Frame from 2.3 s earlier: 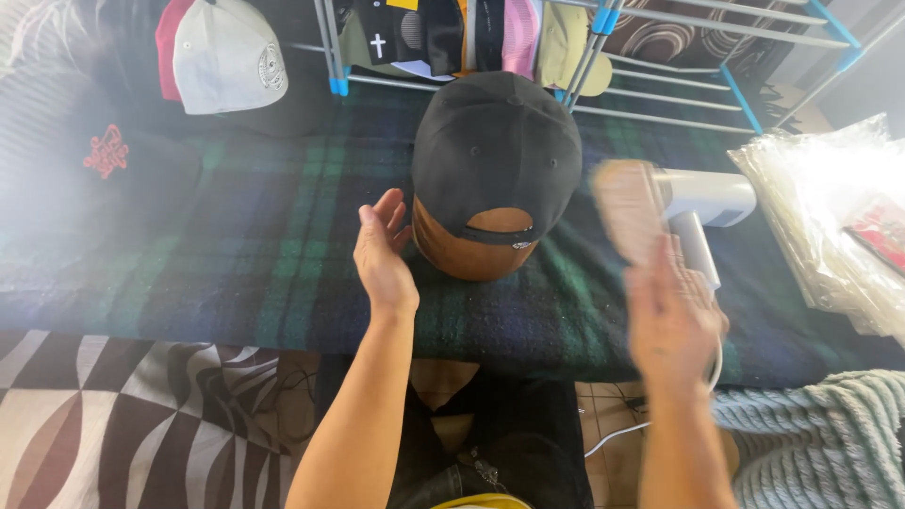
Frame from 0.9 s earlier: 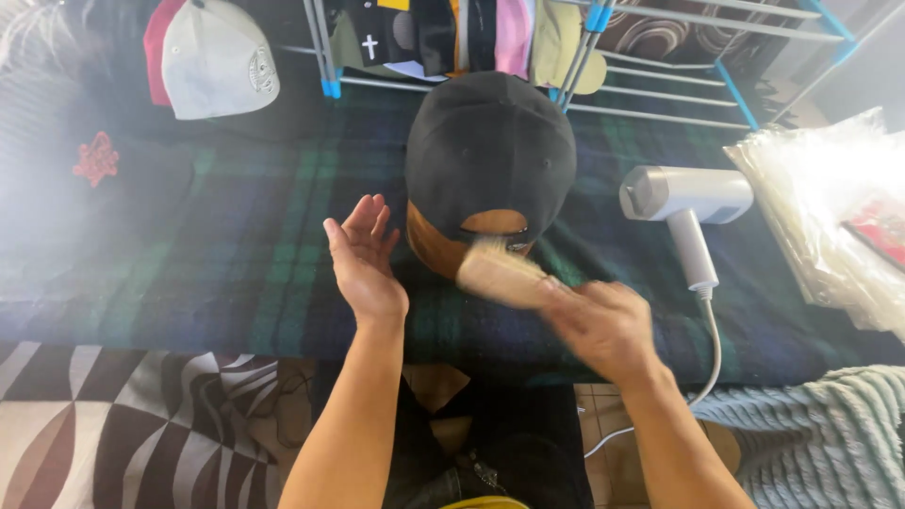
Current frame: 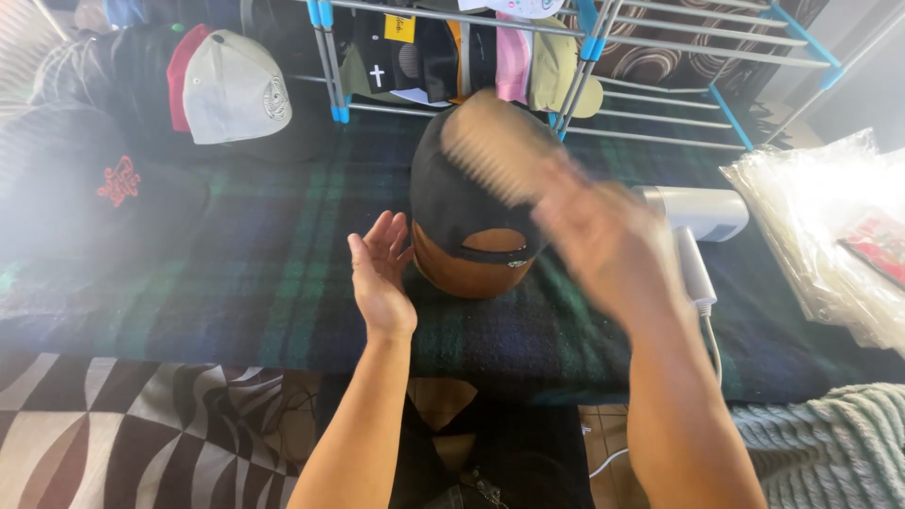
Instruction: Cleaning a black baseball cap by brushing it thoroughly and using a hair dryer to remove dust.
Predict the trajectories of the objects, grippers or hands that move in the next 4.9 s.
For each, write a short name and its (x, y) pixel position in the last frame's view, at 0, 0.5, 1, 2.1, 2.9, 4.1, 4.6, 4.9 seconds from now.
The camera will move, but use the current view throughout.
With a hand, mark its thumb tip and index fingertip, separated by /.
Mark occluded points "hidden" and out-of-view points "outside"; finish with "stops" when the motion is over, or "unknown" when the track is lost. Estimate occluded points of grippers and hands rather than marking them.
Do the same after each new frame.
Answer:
wooden brush: (509, 156) (417, 264) (520, 158) (373, 218) (388, 232) (398, 229) (450, 222) (531, 109)
left hand: (348, 243)/(385, 212) (447, 327)/(423, 292) (523, 197)/(494, 144) (371, 220)/(364, 213) (383, 250)/(367, 228) (402, 247)/(383, 222) (473, 292)/(434, 237) (384, 236)/(381, 209)
right hand: (521, 257)/(522, 237) (475, 315)/(470, 292) (590, 274)/(587, 255) (571, 231)/(569, 230) (566, 233)/(564, 232) (583, 236)/(586, 225) (502, 304)/(497, 249) (566, 133)/(561, 99)

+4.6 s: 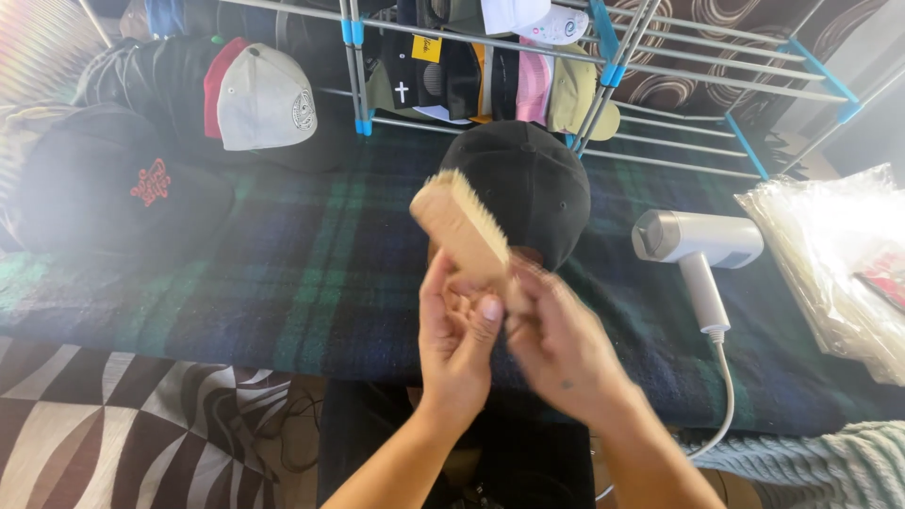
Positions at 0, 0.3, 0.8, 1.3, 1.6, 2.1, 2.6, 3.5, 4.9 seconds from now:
wooden brush: (470, 238) (553, 132) (456, 292) (538, 182) (593, 147) (612, 199) (615, 269) (639, 180) (566, 164)
left hand: (490, 307)/(454, 251) (402, 247)/(399, 221) (320, 259)/(346, 228) (435, 233)/(430, 198) (437, 238)/(431, 203) (434, 239)/(430, 210) (434, 241)/(430, 212) (431, 239)/(430, 215) (424, 237)/(434, 219)
right hand: (516, 320)/(514, 266) (587, 157)/(583, 124) (525, 316)/(476, 293) (576, 229)/(573, 197) (632, 192)/(629, 162) (625, 235)/(619, 214) (610, 303)/(616, 286) (651, 203)/(647, 196) (604, 212)/(594, 167)

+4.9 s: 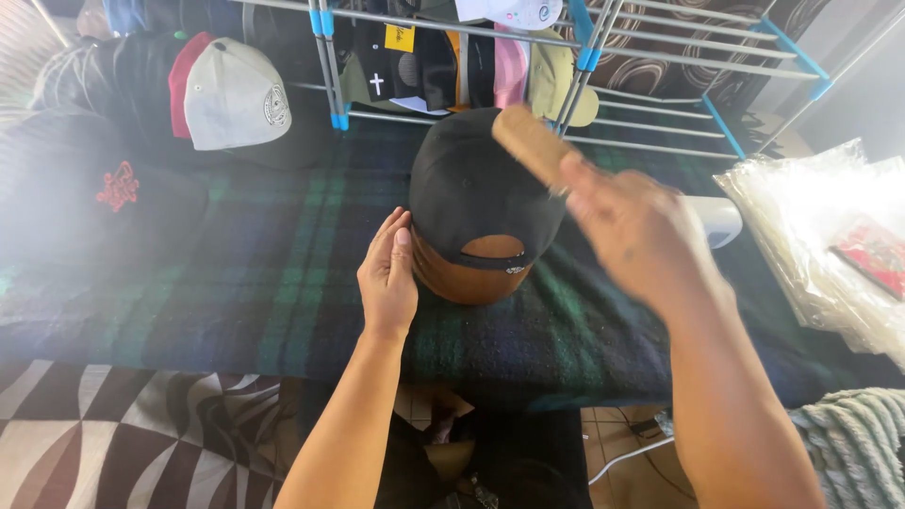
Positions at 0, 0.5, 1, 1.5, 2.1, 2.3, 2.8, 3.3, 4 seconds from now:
wooden brush: (540, 153) (469, 248) (487, 122) (391, 279) (584, 228) (572, 177) (576, 237) (601, 247) hidden
left hand: (401, 233)/(411, 214) (364, 231)/(403, 213) (310, 241)/(348, 210) (267, 261)/(280, 226) (402, 233)/(407, 203) (404, 234)/(406, 205) (403, 232)/(408, 205) (402, 191)/(409, 192) (417, 160)/(420, 173)
right hand: (580, 199)/(568, 155) (535, 283)/(501, 262) (539, 180)/(532, 154) (429, 298)/(426, 294) (597, 265)/(601, 242) (598, 233)/(601, 205) (586, 276)/(583, 259) (642, 272)/(620, 262) (550, 177)/(550, 175)

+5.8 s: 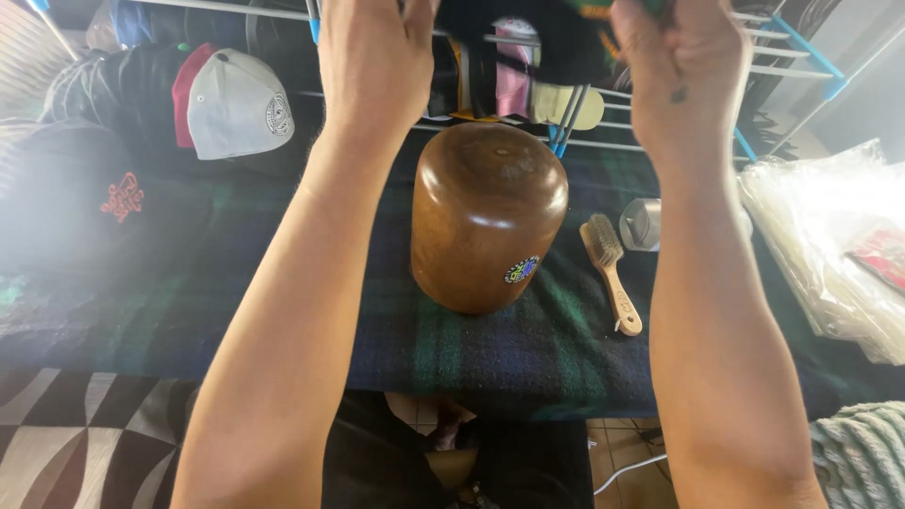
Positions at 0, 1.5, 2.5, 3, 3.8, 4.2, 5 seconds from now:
wooden brush: (609, 269) (609, 269) (609, 269) (609, 269) (578, 224) (386, 97) (386, 179)
black BOKS baseball cap: (530, 35) (489, 227) stops
right hand: outside/(634, 17) (567, 324)/(550, 298) (570, 161)/(565, 158) (593, 218)/(604, 216) (580, 297)/(602, 320) (566, 277)/(574, 245) (567, 252)/(569, 235)

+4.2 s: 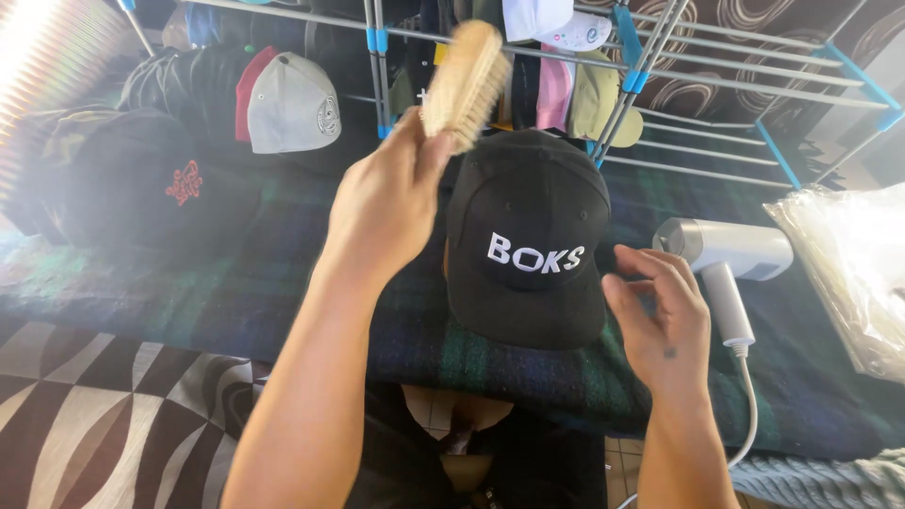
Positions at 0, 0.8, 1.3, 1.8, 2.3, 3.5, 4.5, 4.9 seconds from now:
wooden brush: (461, 96) (446, 174) (419, 230) (458, 189) (513, 135) (494, 232) (616, 170) (626, 165)
left hand: (454, 144)/(433, 116) (439, 226)/(426, 190) (419, 254)/(407, 231) (449, 243)/(433, 202) (479, 160)/(494, 144) (446, 292)/(478, 269) (447, 299)/(462, 268) (448, 301)/(460, 270)
right hand: (605, 283)/(615, 253) (604, 262)/(607, 245) (596, 256)/(598, 244) (600, 253)/(596, 245) (602, 255)/(596, 250) (564, 258)/(554, 208) (651, 214)/(647, 195) (661, 192)/(650, 189)

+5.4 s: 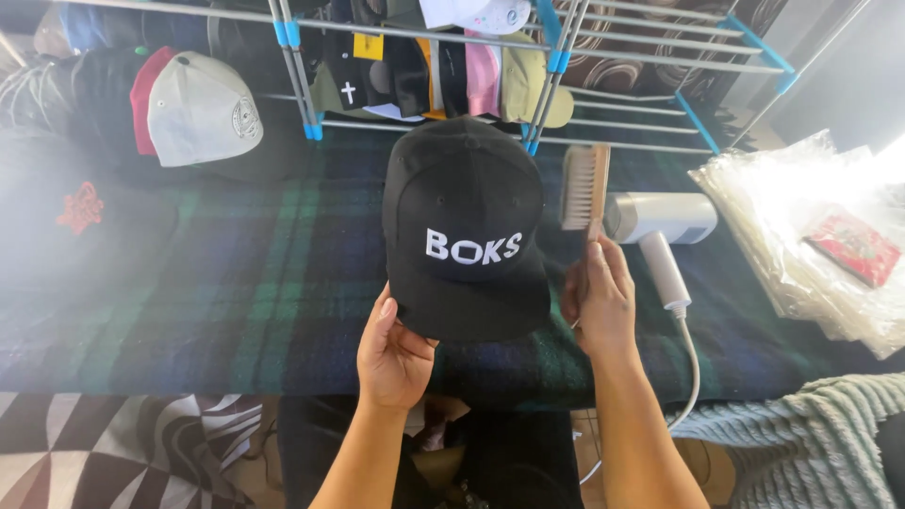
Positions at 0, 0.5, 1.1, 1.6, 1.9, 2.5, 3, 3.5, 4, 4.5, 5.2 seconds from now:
wooden brush: (588, 201) (575, 149) (555, 159) (559, 195) (558, 222) (427, 309) (443, 297) (618, 242) (503, 273) (443, 287) (466, 147)
left hand: (388, 305)/(398, 271) (379, 299)/(396, 259) (382, 293)/(407, 259) (386, 295)/(417, 261) (386, 293)/(408, 259) (341, 307)/(412, 290) (368, 306)/(414, 291) (388, 310)/(417, 291) (392, 310)/(410, 282) (395, 310)/(405, 294) (396, 309)/(409, 282)
right hand: (585, 246)/(569, 235) (596, 200)/(593, 185) (584, 204)/(575, 183) (585, 225)/(574, 221) (586, 272)/(591, 248) (488, 330)/(468, 296) (515, 330)/(502, 296) (652, 282)/(648, 266) (561, 301)/(564, 286) (508, 294)/(545, 305) (532, 167)/(531, 135)

